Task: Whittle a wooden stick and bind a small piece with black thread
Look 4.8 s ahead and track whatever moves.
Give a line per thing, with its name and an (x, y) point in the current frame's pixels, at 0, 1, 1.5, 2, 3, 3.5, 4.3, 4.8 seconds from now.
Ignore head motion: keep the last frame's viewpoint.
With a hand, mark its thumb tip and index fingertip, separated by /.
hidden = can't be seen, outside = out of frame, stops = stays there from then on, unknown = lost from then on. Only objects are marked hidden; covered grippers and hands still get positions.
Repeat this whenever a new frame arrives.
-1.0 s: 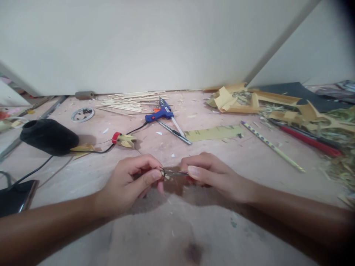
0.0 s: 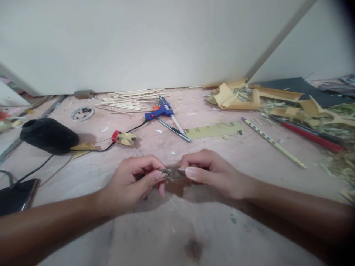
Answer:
pink-handled scissors: (180, 171) (177, 167) (177, 168) (177, 173) (178, 174) (184, 160) (80, 139) hidden
small wooden piece tied with thread: (166, 175) (161, 165) (159, 169) (165, 171) (167, 172) (168, 177) (171, 164) (172, 157)
left hand: (164, 171)/(164, 183) (155, 163)/(156, 169) (160, 162)/(155, 168) (165, 171)/(161, 176) (167, 170)/(165, 177) (170, 171)/(165, 177) (106, 148)/(116, 171) unknown
right hand: (182, 172)/(191, 183) (179, 167)/(186, 179) (180, 170)/(183, 181) (180, 179)/(183, 183) (178, 179)/(185, 184) (183, 160)/(191, 172) (169, 192)/(157, 170) (189, 179)/(180, 173)

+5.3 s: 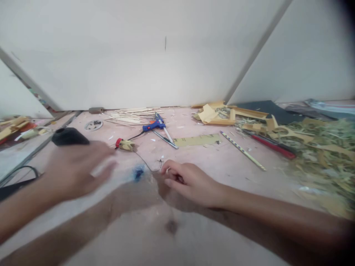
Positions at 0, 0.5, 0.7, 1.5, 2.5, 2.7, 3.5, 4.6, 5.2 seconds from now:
small wooden piece tied with thread: (162, 160) (163, 156) (162, 156) (161, 155) (160, 155) (159, 156) (162, 163) (168, 165) (168, 165)
right hand: (170, 180)/(163, 177) (166, 164)/(161, 158) (166, 162)/(166, 164) (162, 157)/(160, 156) (163, 157)/(160, 157) (163, 158)/(158, 155) (157, 127)/(164, 125) (124, 148)/(131, 140) (131, 145)/(137, 143)

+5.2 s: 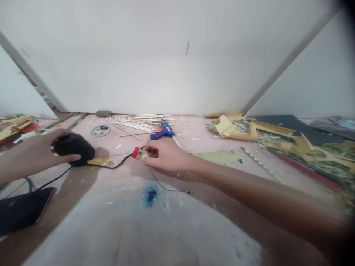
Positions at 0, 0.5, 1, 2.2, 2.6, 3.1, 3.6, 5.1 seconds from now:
small wooden piece tied with thread: (190, 192) (190, 192) (190, 192) (190, 192) (190, 192) (190, 192) (175, 187) hidden
black thread spool: (74, 149) (111, 125) (153, 152) (83, 163) (89, 137) (99, 140) stops
bamboo tube with red cap: (142, 154) (204, 146) (209, 170) (160, 184) (137, 171) hidden hidden (120, 171)
blue hot glue gun: (164, 132) (164, 132) (164, 132) (164, 132) (164, 132) (161, 130) (163, 130) (177, 110)
left hand: (80, 151)/(74, 137) (117, 132)/(106, 105) (158, 159)/(158, 139) (89, 160)/(84, 144) (95, 138)/(84, 123) (157, 193)/(163, 174) (137, 169)/(141, 172) (169, 182)/(169, 189)
right hand: (144, 160)/(150, 157) (207, 140)/(198, 161) (205, 165)/(220, 185) (158, 191)/(167, 184) (135, 181)/(144, 169) (158, 139)/(159, 130) (166, 137)/(167, 131) (164, 123)/(159, 115)

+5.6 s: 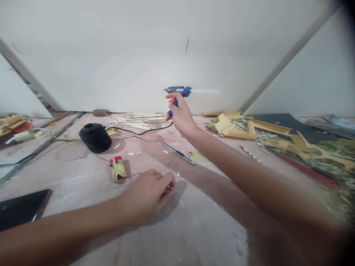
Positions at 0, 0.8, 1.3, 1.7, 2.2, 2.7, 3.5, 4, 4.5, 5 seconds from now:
small wooden piece tied with thread: hidden (170, 194) (168, 192) (166, 190) (165, 188) (162, 186) (158, 168) (161, 172) stops
blue hot glue gun: (178, 94) (171, 10) (188, 89) (198, 140) (195, 153) (202, 146) (200, 155) (198, 162) stops
left hand: (171, 191)/(170, 191) (168, 199)/(169, 192) (159, 196)/(166, 192) (165, 191)/(166, 192) (162, 192)/(164, 185) (159, 187)/(160, 185) (156, 170)/(154, 167) (162, 174)/(158, 170) stops
right hand: (173, 105)/(166, 98) (155, 35)/(154, 24) unknown

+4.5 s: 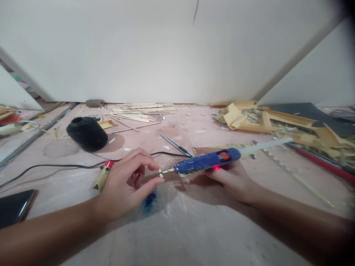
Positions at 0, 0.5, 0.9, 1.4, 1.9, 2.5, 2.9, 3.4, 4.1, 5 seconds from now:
blue hot glue gun: (207, 161) (207, 161) (207, 161) (207, 161) (208, 161) (210, 160) (212, 163) (213, 165) stops
left hand: (161, 176)/(158, 171) (161, 177)/(158, 172) (162, 177)/(158, 172) (162, 178)/(158, 172) (161, 174)/(156, 171) (163, 170)/(159, 170) (165, 172)/(159, 171) (167, 179)/(159, 175) (164, 173)/(160, 174) (165, 183)/(157, 179)
right hand: (203, 169)/(200, 167) (202, 169)/(204, 171) (203, 168)/(208, 172) (204, 170)/(206, 171) (204, 169)/(204, 170) (204, 168)/(206, 169) (203, 170)/(205, 172) (204, 171)/(207, 176) (203, 173)/(210, 176) (206, 174)/(211, 178)

